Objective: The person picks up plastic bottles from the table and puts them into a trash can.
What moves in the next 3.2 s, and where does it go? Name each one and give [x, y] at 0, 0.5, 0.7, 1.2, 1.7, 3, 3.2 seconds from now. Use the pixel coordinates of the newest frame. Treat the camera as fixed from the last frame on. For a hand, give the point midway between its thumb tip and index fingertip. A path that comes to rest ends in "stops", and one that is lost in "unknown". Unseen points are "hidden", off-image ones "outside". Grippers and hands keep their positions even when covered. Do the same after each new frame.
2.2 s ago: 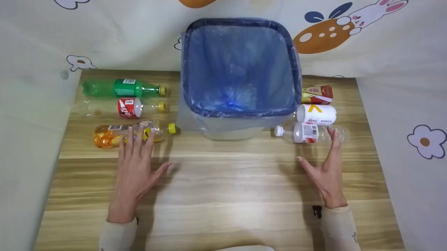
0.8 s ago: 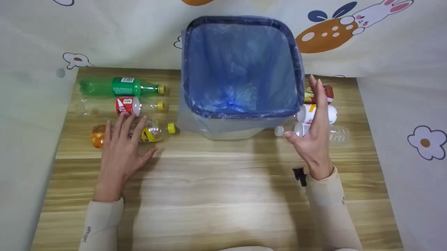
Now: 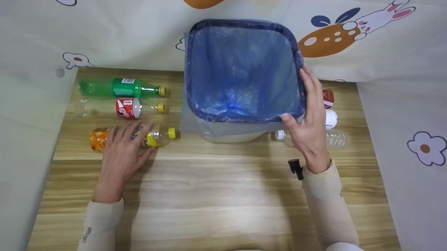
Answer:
yellow-label iced tea bottle: [131, 137] [131, 138] [132, 139] [129, 136] [128, 127] [154, 67] [159, 69]
left hand: [150, 138] [151, 136] [151, 135] [143, 128] [135, 118] [157, 48] [168, 48]

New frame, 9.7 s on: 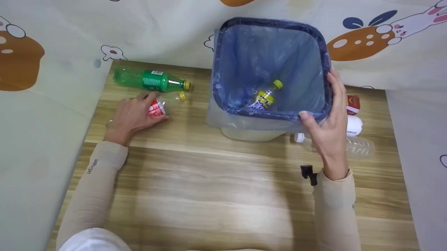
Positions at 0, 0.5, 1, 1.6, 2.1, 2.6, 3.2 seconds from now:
clear cola bottle with red label and yellow cap: [149, 110] [150, 108] [147, 108] [145, 89] [151, 81] [153, 75] [175, 61]
left hand: [161, 109] [161, 107] [157, 105] [146, 82] [153, 71] [155, 63] [178, 45]

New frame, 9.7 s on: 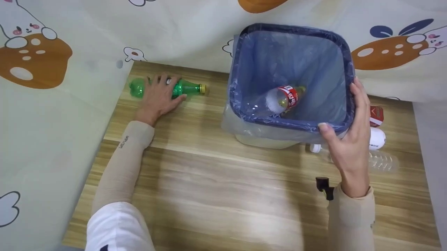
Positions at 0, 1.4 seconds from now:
green soda bottle: [166, 88] [183, 75]
left hand: [180, 88] [196, 52]

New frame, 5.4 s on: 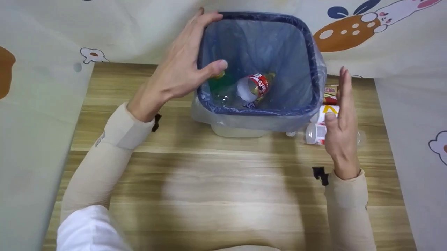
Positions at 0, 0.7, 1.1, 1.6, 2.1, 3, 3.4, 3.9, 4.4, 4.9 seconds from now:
clear water bottle with red-white label and white cap: [325, 135] [325, 135] [325, 135] [325, 135] [324, 137] [337, 133] [332, 136] [340, 134] [362, 123] [390, 93]
left hand: [221, 42] [205, 59] [199, 73] [207, 84] [209, 87] [209, 88] unknown
right hand: [334, 93] [335, 99] [330, 111] [322, 127] [312, 140] [327, 133] [323, 134] [331, 132] [352, 121] [380, 90]

